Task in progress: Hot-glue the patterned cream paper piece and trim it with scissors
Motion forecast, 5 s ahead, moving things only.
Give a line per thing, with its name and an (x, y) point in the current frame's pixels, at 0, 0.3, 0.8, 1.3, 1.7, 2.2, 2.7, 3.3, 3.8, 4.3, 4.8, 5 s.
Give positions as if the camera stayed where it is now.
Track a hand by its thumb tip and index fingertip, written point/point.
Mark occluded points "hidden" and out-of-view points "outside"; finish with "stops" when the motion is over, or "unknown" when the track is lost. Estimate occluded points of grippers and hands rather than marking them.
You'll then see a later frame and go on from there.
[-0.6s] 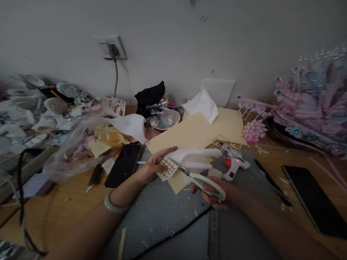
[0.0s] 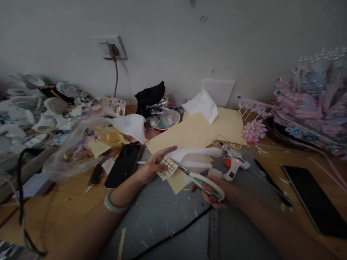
left hand: (169, 170)/(176, 148) (169, 169)/(175, 148) (169, 169)/(175, 147) (168, 170)/(175, 147) (168, 170)/(176, 147) (170, 174)/(179, 151) (170, 175)/(180, 152) stops
right hand: (202, 187)/(193, 194) (202, 186)/(192, 192) (203, 181)/(194, 194) (203, 184)/(194, 196) (210, 184)/(199, 199) (199, 194)/(198, 197) (198, 190)/(199, 197) (199, 190)/(200, 197) (198, 189)/(199, 198) (197, 189)/(200, 197) stops

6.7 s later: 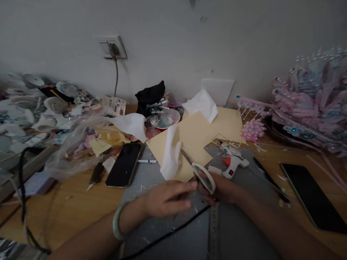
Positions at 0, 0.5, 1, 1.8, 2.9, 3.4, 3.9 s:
white-handled scissors: (197, 169) (197, 171) (207, 163) (207, 160) (211, 157) (214, 156) (215, 156)
patterned cream lattice paper piece: (174, 166) (178, 167) (188, 182) (188, 183) (187, 179) (179, 161) (182, 161)
small white fabric cutout: hidden (182, 168) (190, 180) (190, 183) (191, 179) (193, 171) (194, 172)
left hand: (182, 204)/(191, 190) (182, 167)/(174, 148) (189, 183)/(187, 156) (193, 188)/(190, 185) (192, 180)/(191, 178) (178, 160)/(175, 152) (181, 166)/(183, 155)
right hand: (199, 171)/(195, 182) (198, 181)/(197, 185) (193, 181)/(198, 175) (194, 177)/(199, 171) (196, 175)/(203, 169) (200, 171)/(205, 166) (202, 170)/(206, 164)

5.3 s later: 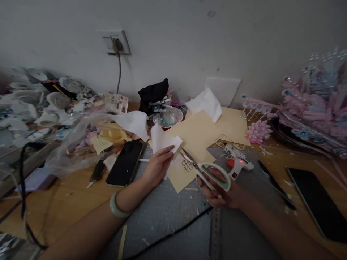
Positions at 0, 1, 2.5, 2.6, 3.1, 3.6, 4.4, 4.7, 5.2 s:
white-handled scissors: (202, 170) (199, 176) (203, 171) (201, 172) (198, 175) (198, 175) (200, 174) (199, 175) (198, 176)
right hand: (209, 170)/(201, 185) (201, 181)/(199, 191) (206, 171)/(204, 188) (204, 174)/(203, 189) (198, 183)/(204, 191) (199, 182)/(203, 191) (203, 175)/(204, 190) (200, 178)/(202, 192) (198, 179)/(202, 192)

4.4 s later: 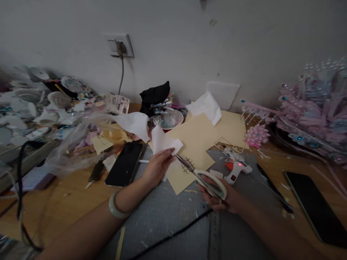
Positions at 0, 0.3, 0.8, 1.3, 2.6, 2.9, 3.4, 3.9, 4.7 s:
right hand: (202, 177)/(203, 192) (199, 180)/(202, 193) (198, 181)/(201, 194) (199, 180)/(201, 193) (200, 183)/(204, 193) (200, 184)/(204, 194) (198, 184)/(204, 193) (200, 180)/(204, 194) (196, 183)/(203, 193)

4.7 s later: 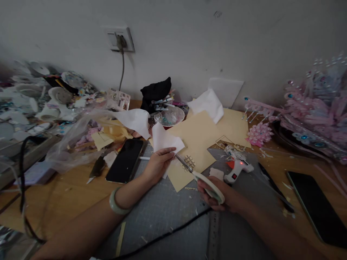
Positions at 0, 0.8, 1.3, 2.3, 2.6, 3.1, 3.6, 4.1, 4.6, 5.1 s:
white-handled scissors: (198, 176) (198, 176) (199, 176) (198, 176) (200, 174) (199, 177) (198, 177) (198, 177) (200, 175) (204, 166)
right hand: (197, 181)/(204, 192) (198, 180)/(204, 192) (198, 180)/(203, 192) (198, 181)/(203, 192) (201, 177)/(204, 191) (198, 180)/(203, 192) (197, 182)/(203, 192) (198, 182)/(203, 192) (203, 178)/(204, 192) (209, 169)/(206, 180)

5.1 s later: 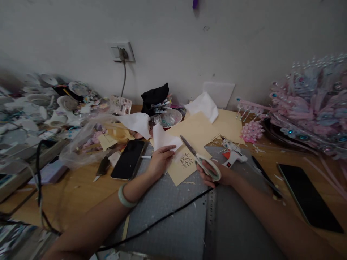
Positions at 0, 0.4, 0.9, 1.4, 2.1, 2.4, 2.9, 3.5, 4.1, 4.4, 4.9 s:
white-handled scissors: (200, 160) (203, 157) (203, 153) (202, 157) (199, 159) (199, 159) (199, 159) (198, 160) (201, 158) stops
small white fabric cutout: (177, 143) (180, 139) (183, 136) (183, 137) stops
left hand: (176, 152)/(176, 147) (180, 140)/(182, 137) (179, 138)/(180, 136) (181, 141)/(182, 137) (182, 142)/(182, 138) (182, 142)/(182, 138) (182, 142)/(182, 138) (182, 142)/(182, 138) (182, 142)/(182, 137) (181, 140)/(182, 138) (182, 143)/(183, 138)
right hand: (203, 161)/(202, 173) (203, 158)/(201, 172) (208, 148)/(201, 163) (202, 154)/(201, 171) (199, 158)/(200, 173) (198, 158)/(200, 173) (197, 158)/(200, 172) (196, 160)/(200, 173) (201, 157)/(204, 171) stops

